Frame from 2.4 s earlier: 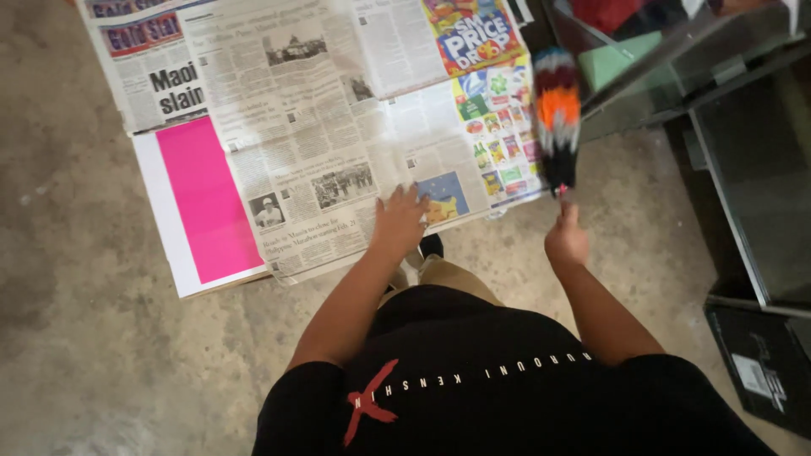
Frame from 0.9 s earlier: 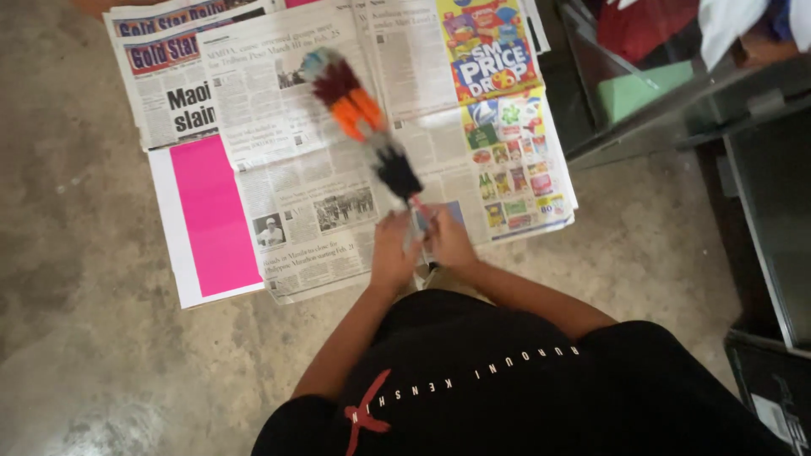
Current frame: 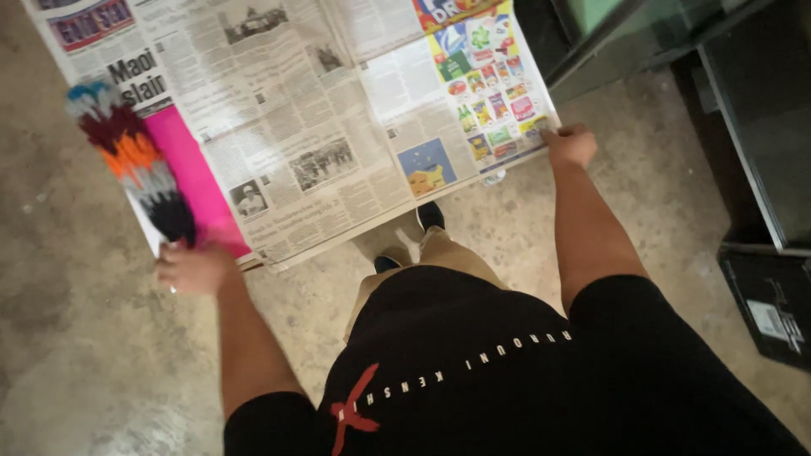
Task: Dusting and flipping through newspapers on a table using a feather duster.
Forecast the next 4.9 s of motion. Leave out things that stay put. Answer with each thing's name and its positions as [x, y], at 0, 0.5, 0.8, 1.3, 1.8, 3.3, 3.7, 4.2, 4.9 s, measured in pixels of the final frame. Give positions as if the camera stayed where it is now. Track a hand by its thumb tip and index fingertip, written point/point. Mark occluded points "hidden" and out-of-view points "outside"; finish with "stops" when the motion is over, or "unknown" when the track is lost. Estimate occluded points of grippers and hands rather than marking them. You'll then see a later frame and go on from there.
multicolored feather duster: [139, 175] [123, 181] stops
open broadsheet newspaper: [355, 95] [363, 78] [362, 81] [355, 87] [357, 76] [369, 94] [356, 89] [344, 82] [333, 95]
left hand: [202, 241]/[179, 237] [427, 206]/[432, 168] [434, 216]/[433, 174] [403, 60]/[386, 50] [247, 167]/[246, 178] [244, 218]/[235, 222] [244, 221]/[228, 226] [256, 237]/[233, 205] [240, 230]/[227, 204]
right hand: [543, 132]/[561, 131] [552, 124]/[559, 123] [554, 120]/[560, 119] [427, 138]/[422, 131] [385, 115]/[369, 73] [339, 38]/[349, 38] [351, 109]/[336, 82] [349, 138]/[340, 102] [350, 132]/[346, 98]

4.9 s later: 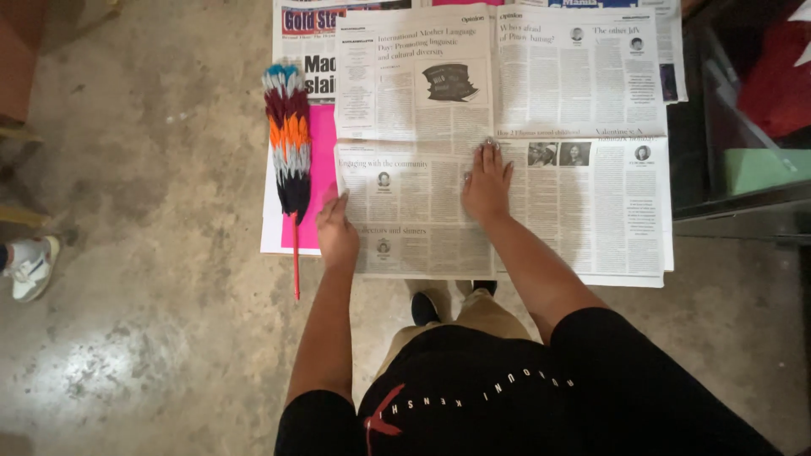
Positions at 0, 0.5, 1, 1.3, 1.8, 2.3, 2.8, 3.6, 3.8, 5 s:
multicolored feather duster: [290, 149] [290, 149] [290, 149] [320, 158] [344, 217] [323, 188] [388, 86] [348, 128] [294, 104] [552, 237]
left hand: [344, 219]/[345, 194] [370, 230]/[361, 201] [315, 249]/[281, 252] [335, 273]/[330, 276] [339, 323]/[336, 334] [313, 300]/[307, 302] [337, 188]/[331, 191] [294, 222]/[287, 225] [293, 230]/[284, 231] [384, 250]/[366, 215]
right hand: [471, 175]/[481, 146] [477, 184]/[487, 153] [490, 210]/[497, 179] [491, 208]/[490, 181] [488, 214]/[486, 187] [474, 230]/[480, 187] [469, 236]/[478, 194] [468, 238]/[474, 197] [471, 238]/[477, 196] [571, 335]/[575, 315]

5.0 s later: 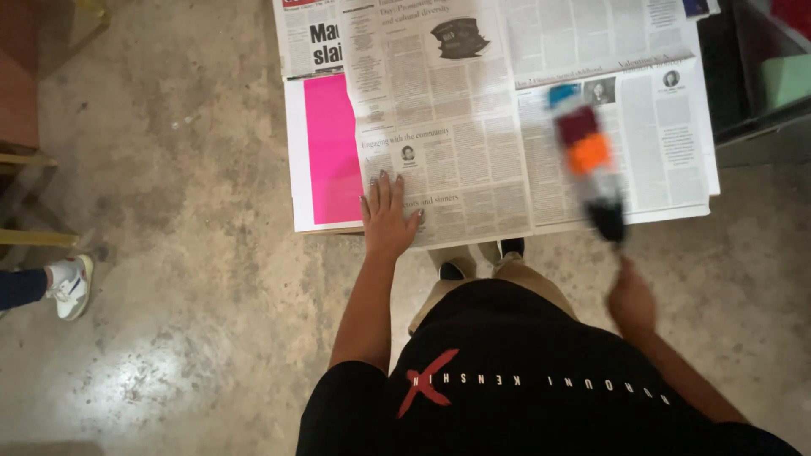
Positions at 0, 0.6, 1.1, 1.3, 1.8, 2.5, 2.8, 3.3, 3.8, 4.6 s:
multicolored feather duster: [594, 175] [622, 167] [563, 79] [651, 57] [630, 45] [383, 113] [320, 136] [318, 152] stops
left hand: [420, 212]/[398, 178] [420, 211]/[398, 179] [421, 217]/[399, 183] [421, 219]/[399, 186] [421, 227]/[399, 192] [431, 201]/[431, 191] [348, 219]/[338, 213] [414, 218]/[405, 196] [468, 247]/[460, 197] [461, 251]/[461, 198]
right hand: [621, 275]/[623, 256] [634, 275]/[640, 248] [603, 181]/[600, 152] [646, 147]/[644, 130] [638, 127]/[639, 98] [449, 223]/[443, 184] [587, 179]/[596, 161] [703, 193]/[726, 191] [720, 186]/[730, 185] [616, 122]/[626, 104]

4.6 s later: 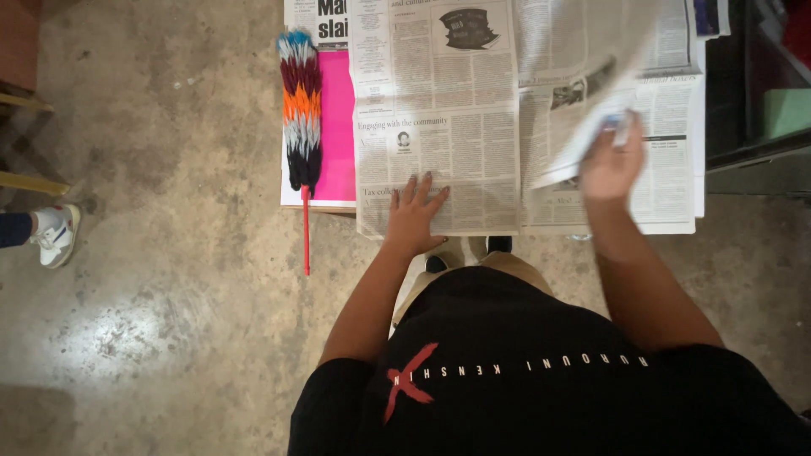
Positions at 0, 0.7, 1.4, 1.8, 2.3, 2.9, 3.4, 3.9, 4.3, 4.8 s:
open broadsheet newspaper: [518, 99] [516, 103] [514, 112] [514, 110] [506, 107] [508, 108] [510, 104] [530, 103] [536, 95] [558, 97]
left hand: [442, 242]/[447, 189] [367, 179]/[385, 170] [362, 196]/[361, 178] [356, 197]/[351, 202] [360, 197]/[340, 188] [364, 128]/[324, 111] [354, 122]/[322, 110] [359, 127]/[344, 118] [522, 154]/[522, 112] [525, 156]/[527, 106]
right hand: [607, 129]/[619, 112] [409, 195]/[399, 175] [493, 147]/[493, 117] [500, 131]/[496, 98] [567, 104]/[602, 84] [684, 89]/[692, 93] [711, 34]/[702, 13] [660, 18]/[659, 20] [603, 14]/[622, 13] [778, 22]/[790, 14]

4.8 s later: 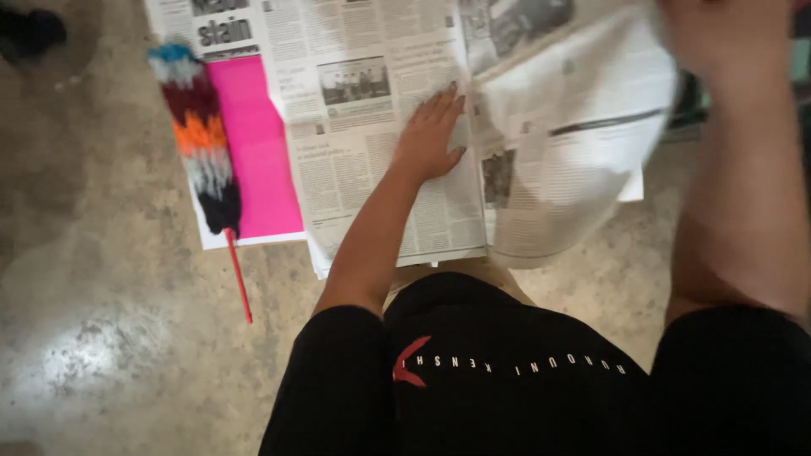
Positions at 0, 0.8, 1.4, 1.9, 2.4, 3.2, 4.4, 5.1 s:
multicolored feather duster: [205, 158] [277, 161] [324, 202] [286, 191] [358, 41] [364, 27] [510, 171] [589, 78]
open broadsheet newspaper: [469, 108] [454, 116] stops
left hand: [459, 151]/[453, 98] [313, 275]/[309, 266] [336, 303]/[334, 300] [304, 291]/[302, 281] [325, 146]/[321, 134] [374, 179]/[371, 166] [403, 214]/[396, 178] [403, 216]/[396, 178]
right hand: outside [597, 106]/[596, 91] [468, 201]/[467, 169] [468, 202]/[468, 168] [465, 208]/[467, 171] [426, 191]/[426, 163] [563, 260]/[563, 240] [592, 184]/[595, 155]

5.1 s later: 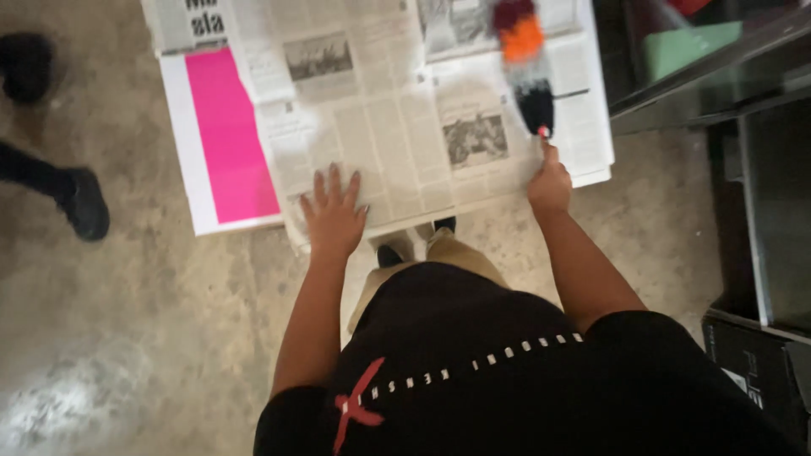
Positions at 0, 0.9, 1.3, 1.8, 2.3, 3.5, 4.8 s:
multicolored feather duster: [527, 63] outside [453, 78] [209, 110] [198, 138] stops
left hand: [365, 209]/[355, 172] [307, 208]/[268, 199] [384, 192]/[375, 182] [257, 200]/[249, 198] [337, 206]/[314, 179] [305, 125]/[305, 121] [276, 169]/[271, 175]
right hand: [545, 167]/[545, 139] [570, 99]/[578, 77] [475, 196]/[471, 172] [574, 153]/[601, 137] [612, 156]/[625, 149] [387, 178]/[379, 152] [594, 166]/[606, 176]

